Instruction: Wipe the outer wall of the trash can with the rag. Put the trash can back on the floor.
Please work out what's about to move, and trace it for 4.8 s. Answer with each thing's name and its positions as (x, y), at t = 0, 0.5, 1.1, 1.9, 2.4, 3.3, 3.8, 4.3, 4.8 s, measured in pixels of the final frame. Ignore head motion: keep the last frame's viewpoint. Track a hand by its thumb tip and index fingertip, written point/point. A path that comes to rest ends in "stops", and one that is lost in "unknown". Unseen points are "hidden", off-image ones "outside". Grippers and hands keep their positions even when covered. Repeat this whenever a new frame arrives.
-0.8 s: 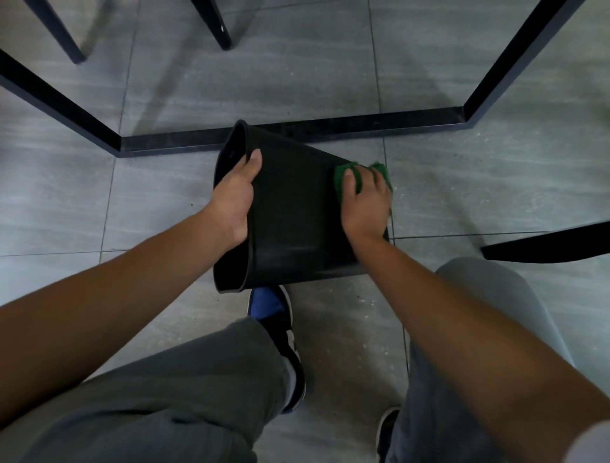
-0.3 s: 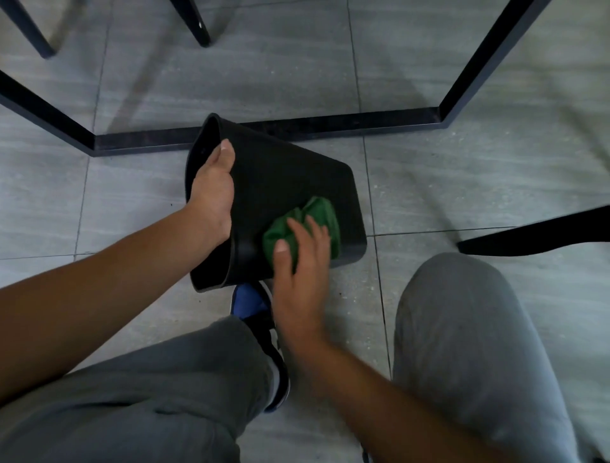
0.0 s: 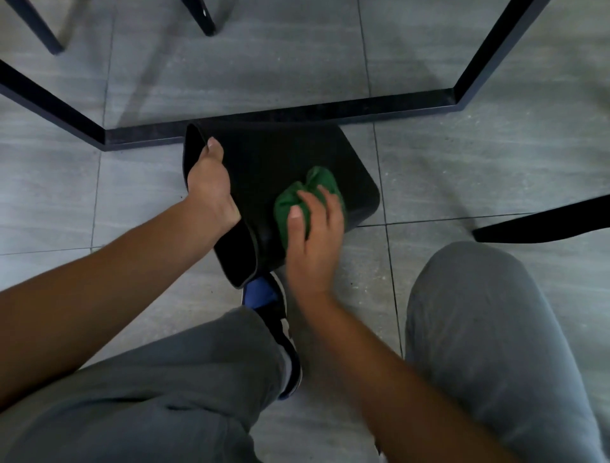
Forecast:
black plastic trash can: (274, 196) (271, 199) (281, 178) (275, 185) (262, 127) (265, 159) stops
green rag: (308, 200) (357, 192) (366, 163) (383, 154) (379, 135) (369, 188) (394, 187) (355, 117) (316, 125)
left hand: (219, 137)/(225, 144) (214, 146)/(212, 148) (233, 145)/(244, 139) (218, 127)/(232, 122) (302, 140)/(290, 144) (250, 210)/(241, 214) (260, 171)/(262, 163) (371, 108)/(362, 81) (293, 95)/(309, 74)
right hand: (300, 211)/(303, 197) (350, 189)/(359, 181) (352, 161)/(357, 160) (387, 137)/(395, 138) (365, 54)/(375, 116) (354, 155)/(352, 108) (376, 133)/(375, 116) (400, 74)/(382, 67) (373, 81)/(335, 101)

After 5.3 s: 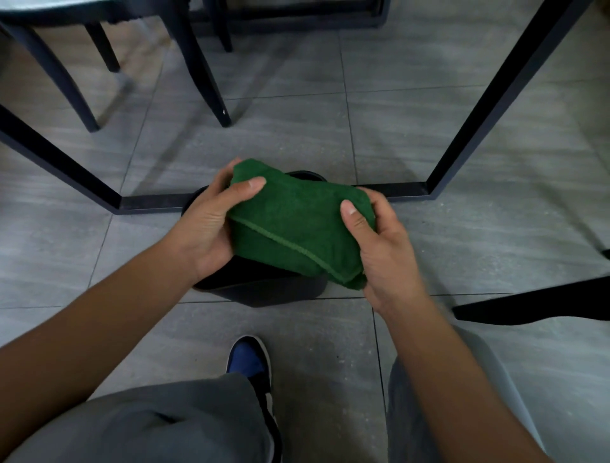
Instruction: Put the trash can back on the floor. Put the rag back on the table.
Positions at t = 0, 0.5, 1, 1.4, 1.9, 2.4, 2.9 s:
green rag: (298, 223) (299, 201) (283, 21) hidden hidden hidden outside
left hand: (262, 185)/(259, 164) (255, 181)/(257, 142) (172, 2)/outside unknown
right hand: (341, 208)/(339, 194) (366, 183)/(362, 141) (438, 37)/outside unknown

